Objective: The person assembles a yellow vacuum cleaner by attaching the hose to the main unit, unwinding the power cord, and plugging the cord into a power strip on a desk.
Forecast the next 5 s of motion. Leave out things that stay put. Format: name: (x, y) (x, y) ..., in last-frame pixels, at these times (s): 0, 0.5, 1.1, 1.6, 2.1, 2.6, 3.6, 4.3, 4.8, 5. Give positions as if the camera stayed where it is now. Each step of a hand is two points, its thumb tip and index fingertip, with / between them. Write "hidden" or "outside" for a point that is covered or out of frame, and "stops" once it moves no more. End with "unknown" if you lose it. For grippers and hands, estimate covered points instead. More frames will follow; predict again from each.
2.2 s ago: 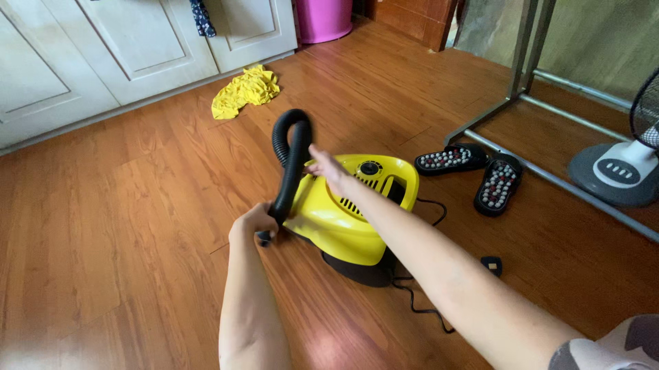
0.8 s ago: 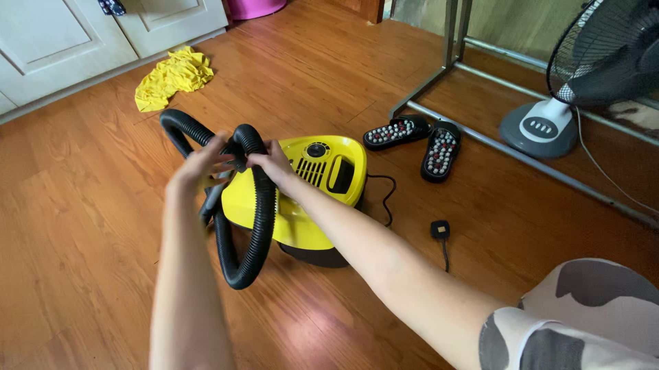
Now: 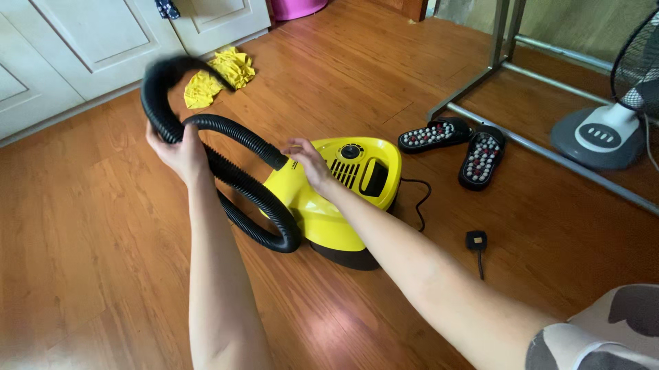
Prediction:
black ribbed vacuum hose: (211, 159) (200, 189) (196, 211) stops
black power cord with plug: (476, 241) (476, 241) (476, 241) (476, 241) (476, 241) (459, 235) (430, 190) (477, 72) outside hidden
left hand: (189, 125)/(155, 117) (270, 168)/(255, 153) (373, 165)/(374, 141) (383, 179)/(380, 153) (390, 179)/(393, 156) (417, 228)/(417, 218) (414, 226)/(402, 210) (438, 150)/(436, 139) (499, 7)/outside outside
right hand: (294, 154)/(288, 141) (295, 163)/(290, 147) (372, 162)/(369, 156) (385, 184)/(387, 173) (389, 178)/(386, 173) (442, 251)/(444, 227) (415, 211)/(423, 201) (451, 121)/(465, 114) outside outside

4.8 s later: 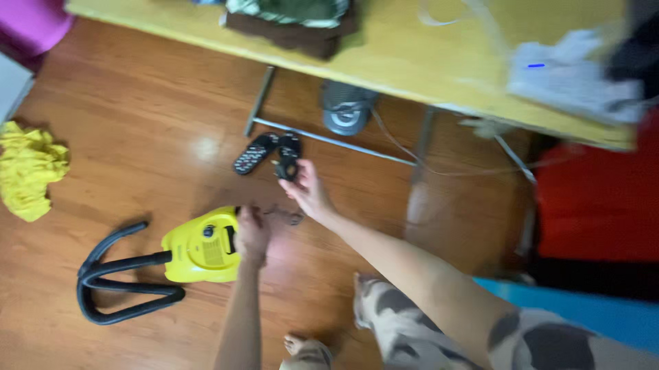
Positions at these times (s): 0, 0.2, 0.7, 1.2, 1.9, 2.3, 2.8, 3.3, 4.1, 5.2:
black power cord with plug: (287, 169) (322, 165) (494, 182) (554, 222) outside outside outside outside outside outside
left hand: (260, 217)/(256, 204) (276, 210)/(262, 189) (324, 194)/(321, 165) (398, 198)/(415, 172) (513, 207)/(514, 175) (514, 179)/(509, 173) (540, 176)/(529, 166) (538, 184)/(554, 159) (534, 192)/(551, 175) (536, 181)/(555, 143)
right hand: (283, 182)/(292, 165) (301, 170)/(314, 149) (406, 156)/(429, 144) (465, 180)/(485, 177) (566, 211)/(584, 205) (567, 195)/(601, 176) (568, 194)/(600, 180) (565, 188)/(597, 175) (564, 192)/(587, 187) (569, 189)/(591, 179)

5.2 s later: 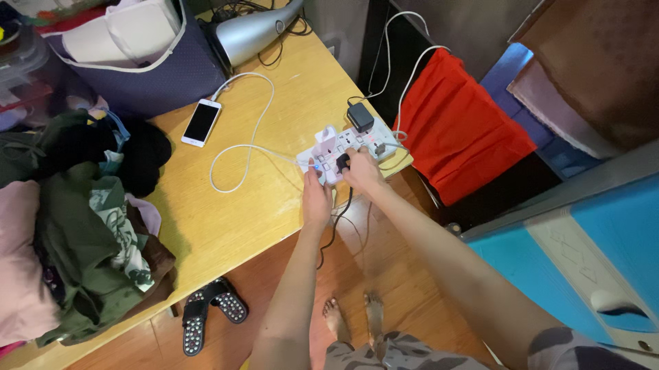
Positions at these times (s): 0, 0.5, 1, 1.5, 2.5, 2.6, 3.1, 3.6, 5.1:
black power cord with plug: (343, 161) (339, 175) (333, 166) (238, 365) stops
left hand: (326, 184)/(309, 158) (329, 189)/(325, 168) (333, 193)/(337, 176) (331, 204)/(334, 184) (289, 231)/(285, 207) (280, 253)/(273, 229) outside outside outside
right hand: (345, 169)/(348, 154) (339, 170)/(339, 160) (351, 182)/(340, 176) (351, 188)/(339, 182) (312, 210)/(302, 200) (291, 225)/(293, 217) outside outside outside

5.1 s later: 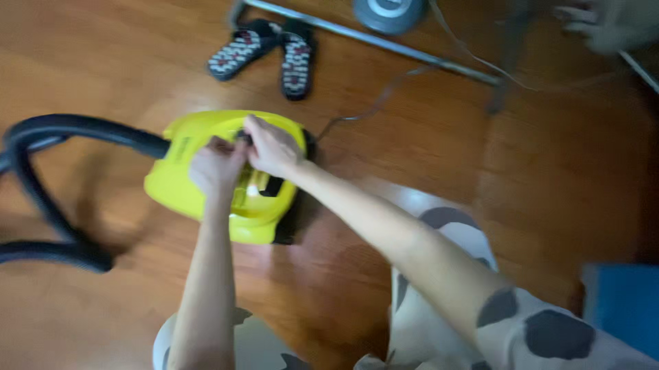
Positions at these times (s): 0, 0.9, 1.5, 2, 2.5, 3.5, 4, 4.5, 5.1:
left hand: (244, 142)/(230, 151) (249, 144)/(238, 145) (253, 149)/(244, 141) (253, 149)/(244, 140) (252, 147)/(241, 140) (159, 187)/(148, 183) (183, 164)/(167, 151) (175, 142)/(157, 119) (156, 150)/(141, 129)
right hand: (250, 149)/(252, 136) (266, 133)/(262, 126) (270, 136)/(265, 130) (268, 137)/(265, 131) (265, 140)/(260, 132) (150, 186)/(148, 185) (229, 145)/(219, 128) (253, 133)/(267, 99) (231, 140)/(242, 98)

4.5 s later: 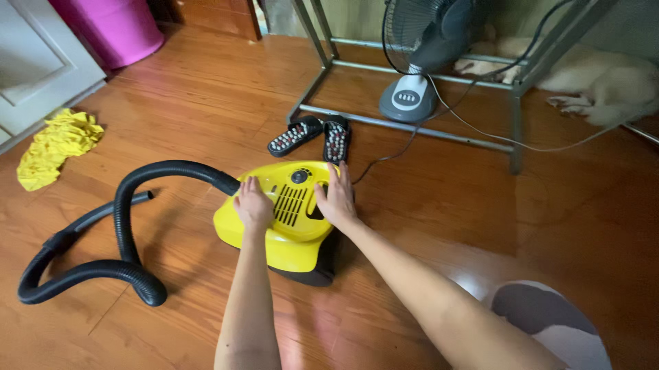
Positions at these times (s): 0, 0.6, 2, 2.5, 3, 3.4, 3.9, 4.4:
black ribbed vacuum hose: (126, 238) (126, 238) (126, 238) (126, 238) (126, 238) (126, 238) (126, 238) (115, 265)
left hand: (259, 193)/(253, 178) (246, 196)/(241, 182) (232, 206)/(224, 186) (230, 210)/(222, 188) (206, 226)/(201, 216) (141, 282)/(128, 280) (91, 323)/(73, 321) (68, 282)/(55, 294)
right hand: (318, 185)/(332, 164) (302, 187)/(316, 160) (289, 188)/(301, 160) (288, 190)/(298, 163) (239, 207)/(234, 178) (156, 262)/(142, 241) (133, 333)/(109, 300) (159, 319)/(137, 290)

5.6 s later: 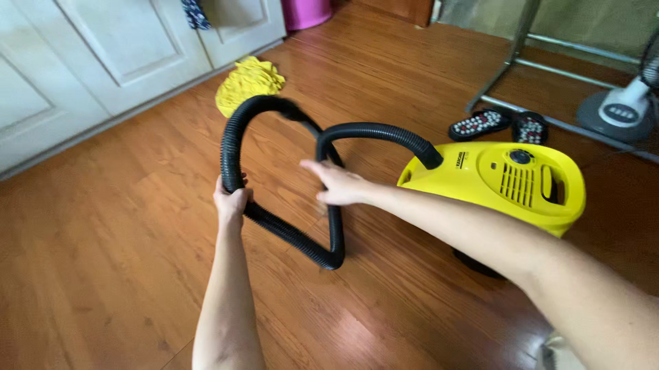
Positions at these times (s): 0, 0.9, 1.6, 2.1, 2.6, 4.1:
black ribbed vacuum hose: (293, 236) (320, 201) (298, 223) (317, 226) (321, 257) (326, 197)
left hand: (249, 191)/(240, 174) (224, 175)/(236, 179) (241, 193)/(229, 177) (184, 174)/(155, 192) (209, 215)/(215, 193) (281, 191)/(254, 176)
right hand: (321, 199)/(301, 168) (232, 204)/(256, 211) (259, 156)/(268, 136) (231, 196)/(237, 197) (243, 191)/(219, 150) (257, 186)/(269, 180)

